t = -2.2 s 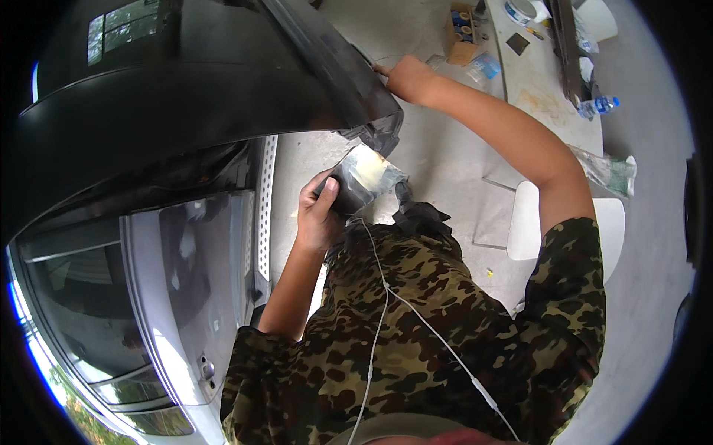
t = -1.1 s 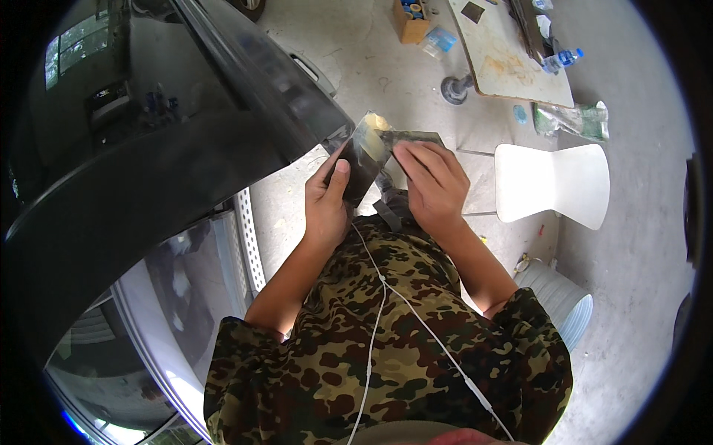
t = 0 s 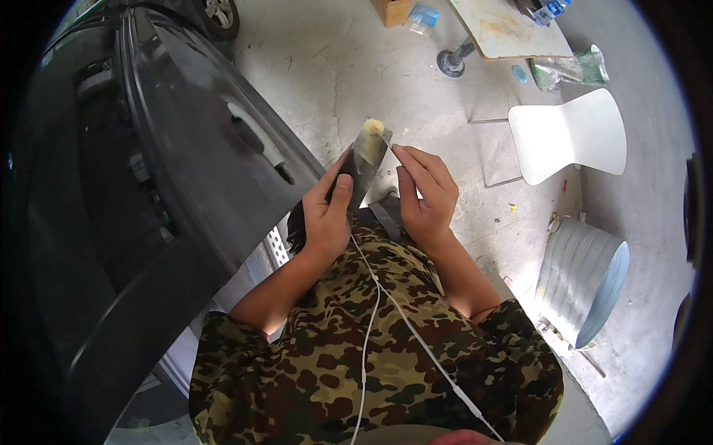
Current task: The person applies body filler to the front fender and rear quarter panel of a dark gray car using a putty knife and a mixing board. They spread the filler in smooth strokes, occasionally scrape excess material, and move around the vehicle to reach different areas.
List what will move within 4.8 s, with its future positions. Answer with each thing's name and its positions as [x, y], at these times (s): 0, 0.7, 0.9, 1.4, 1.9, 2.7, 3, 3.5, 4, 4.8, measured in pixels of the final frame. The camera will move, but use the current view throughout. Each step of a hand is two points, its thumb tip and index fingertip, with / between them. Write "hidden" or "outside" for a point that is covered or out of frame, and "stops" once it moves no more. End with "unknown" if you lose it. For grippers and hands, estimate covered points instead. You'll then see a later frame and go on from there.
metal mixing plate with yellow filler: [365, 159] [286, 271] [264, 294] [239, 309] [237, 309] [245, 310] [249, 312] [253, 313] [278, 298] [293, 296]
dark putty scraper blade: [404, 162] [396, 183] [370, 185] [317, 234] [304, 228] [307, 216] [297, 219] [298, 214] [330, 281] [364, 221]
dark gray car front door: [178, 150] [178, 150] [193, 172] [177, 163] [176, 154] [182, 142] [182, 145] [182, 143] [185, 141] [198, 151]
left hand: [344, 174]/[352, 150] [259, 294]/[270, 267] [240, 319]/[243, 293] [206, 334]/[215, 298] [199, 310]/[212, 265] [198, 301]/[226, 261] [206, 304]/[218, 269] [207, 305]/[202, 265] [243, 302]/[254, 284] [258, 305]/[265, 280]
right hand: [403, 166]/[399, 148] [410, 175]/[398, 158] [384, 178]/[373, 161] [328, 238]/[323, 217] [305, 246]/[312, 228] [310, 238]/[313, 228] [300, 243]/[300, 233] [303, 239]/[307, 228] [346, 294]/[340, 272] [376, 233]/[370, 219]

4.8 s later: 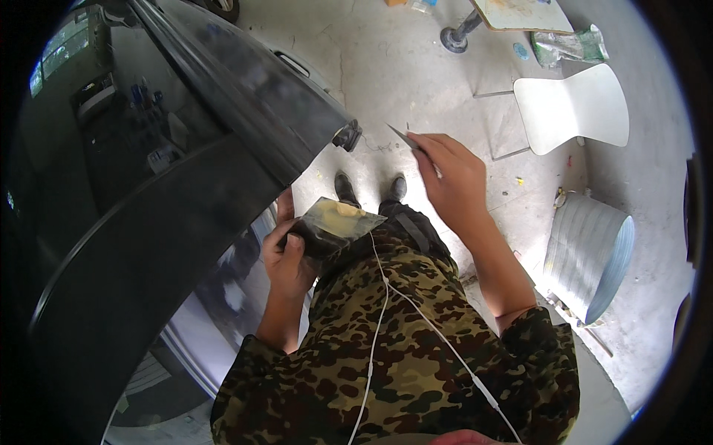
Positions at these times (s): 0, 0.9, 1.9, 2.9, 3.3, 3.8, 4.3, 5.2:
metal mixing plate with yellow filler: [333, 226] [329, 238] [354, 218] [323, 273] [351, 286] [497, 228] [586, 150] [570, 184]
dark putty scraper blade: [408, 141] [359, 103] [454, 181] [396, 265] [394, 239] [512, 192] [591, 134] [565, 175]
dark gray car front door: [223, 95] [245, 100] [218, 96] [203, 109] stops
left hand: [293, 238]/[300, 210] [285, 249]/[299, 233] [319, 235]/[332, 207] [306, 285]/[313, 266] [332, 296]/[341, 270] [497, 238]/[491, 213] [594, 143]/[584, 137] [570, 169]/[563, 173]
right hand: [419, 154]/[414, 138] [370, 109]/[365, 94] [462, 179]/[454, 172] [404, 267]/[397, 258] [422, 229]/[407, 223] [519, 212]/[505, 211] [568, 207]/[561, 205] [553, 190]/[561, 192]

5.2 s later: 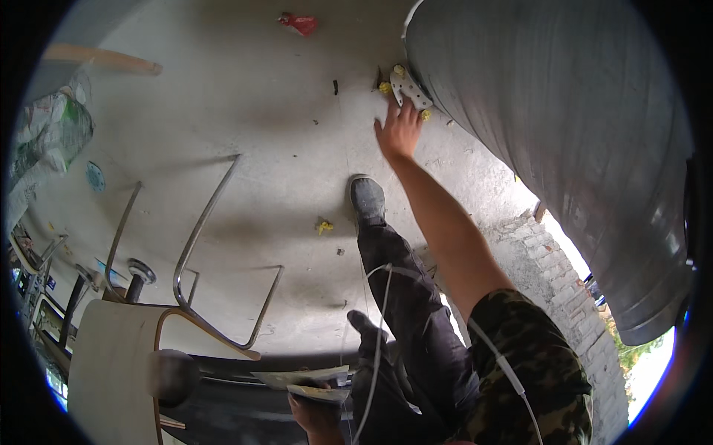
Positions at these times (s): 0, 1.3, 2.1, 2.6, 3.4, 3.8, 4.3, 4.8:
metal mixing plate with yellow filler: [319, 393] outside outside outside [411, 443] [426, 439] [438, 434] [441, 432]
dark putty scraper blade: [301, 377] outside outside outside [412, 443] [428, 438] [436, 433] [437, 431]
blue perforated sanding disc: [409, 89] [503, 403] [405, 429] [391, 432] [393, 435] [394, 436] [406, 438] [405, 439]
left hand: [286, 389]/[296, 375] outside outside outside [418, 444]/[412, 441] [433, 440]/[428, 437] [441, 436]/[436, 432] [442, 433]/[436, 432]
right hand: [383, 115]/[398, 88] [476, 397]/[479, 383] [398, 428]/[396, 419] [398, 428]/[392, 422] [406, 424]/[404, 417] [396, 430]/[391, 432] [408, 432]/[403, 436] [408, 433]/[403, 437]

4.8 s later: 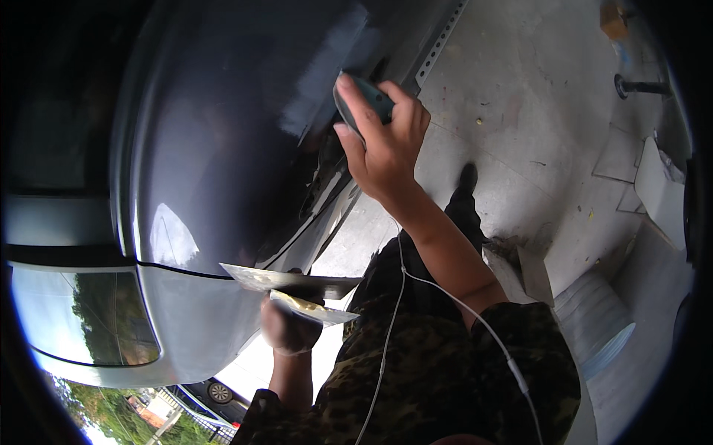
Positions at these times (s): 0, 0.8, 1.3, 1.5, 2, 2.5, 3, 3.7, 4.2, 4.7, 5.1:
metal mixing plate with yellow filler: [311, 309] [323, 319] [330, 323] [335, 323] [339, 323] [345, 328] [345, 328] [347, 325] [329, 354] [333, 349] [339, 346]
dark putty scraper blade: [287, 281] [300, 291] [308, 294] [314, 294] [317, 295] [323, 298] [324, 298] [327, 298] [307, 326] [316, 324] [331, 304]
blue perforated sanding disc: [363, 103] [371, 111] [374, 104] [375, 111] [380, 117] [387, 108] [394, 114] [371, 119] [439, 163] [472, 188] [547, 219]
left hand: [267, 311]/[274, 281] [273, 315]/[289, 296] [281, 316]/[300, 296] [291, 320]/[303, 300] [289, 321]/[301, 302] [303, 328]/[319, 296] [300, 327]/[314, 299] [302, 327]/[310, 307] [300, 354]/[303, 317] [312, 349]/[317, 335] [327, 327]/[328, 323]
right hand: [344, 127]/[344, 90] [351, 132]/[351, 94] [353, 135]/[355, 96] [354, 135]/[356, 97] [358, 134]/[360, 96] [369, 131]/[369, 95] [378, 139]/[378, 104] [377, 171]/[370, 145] [386, 44]/outside [460, 214]/[469, 188] [483, 243]/[483, 239]

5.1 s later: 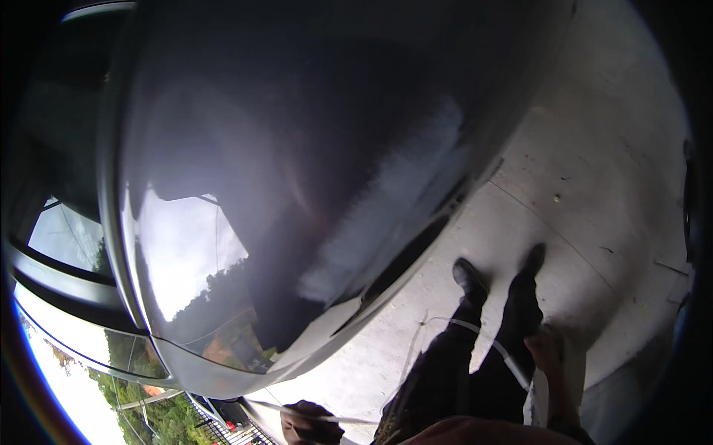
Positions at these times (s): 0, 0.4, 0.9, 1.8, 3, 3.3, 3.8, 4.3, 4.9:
metal mixing plate with yellow filler: [330, 421] [380, 423] [405, 434] [377, 417] [320, 393] [331, 392] [333, 394] stops
dark putty scraper blade: [320, 401] [347, 393] [605, 425] outside [506, 123] [500, 131] [501, 116] [504, 119] [491, 127]
blue perforated sanding disc: [602, 322] [634, 338] [649, 346] stops
left hand: [324, 401]/[328, 396] [321, 427]/[346, 401] [355, 434]/[386, 409] [339, 424]/[362, 391] [285, 411]/[303, 389] [296, 408]/[309, 386] [295, 412]/[310, 387] stops
right hand: [523, 339]/[524, 334] [489, 403]/[462, 361] [595, 444]/[611, 424] outside [449, 209]/[445, 207] [447, 218]/[440, 217] [453, 201]/[445, 197] [447, 201]/[444, 196] [437, 224]/[427, 227]

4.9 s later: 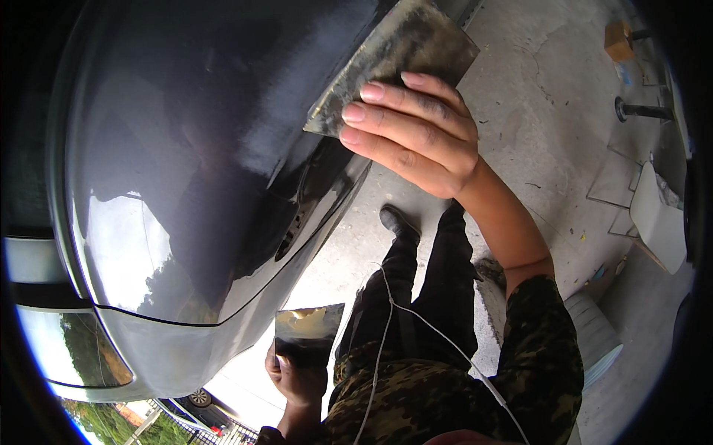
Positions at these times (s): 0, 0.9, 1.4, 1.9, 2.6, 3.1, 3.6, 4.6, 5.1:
metal mixing plate with yellow filler: [308, 334] [347, 302] [633, 135] hidden hidden hidden hidden hidden hidden
dark putty scraper blade: [393, 67] [505, 201] hidden [635, 102] hidden hidden hidden hidden hidden
left hand: [277, 355]/[287, 331] [299, 323]/[318, 282] [628, 126]/[618, 109] unknown
right hand: [359, 144]/[351, 143] [524, 212]/[524, 178] unknown

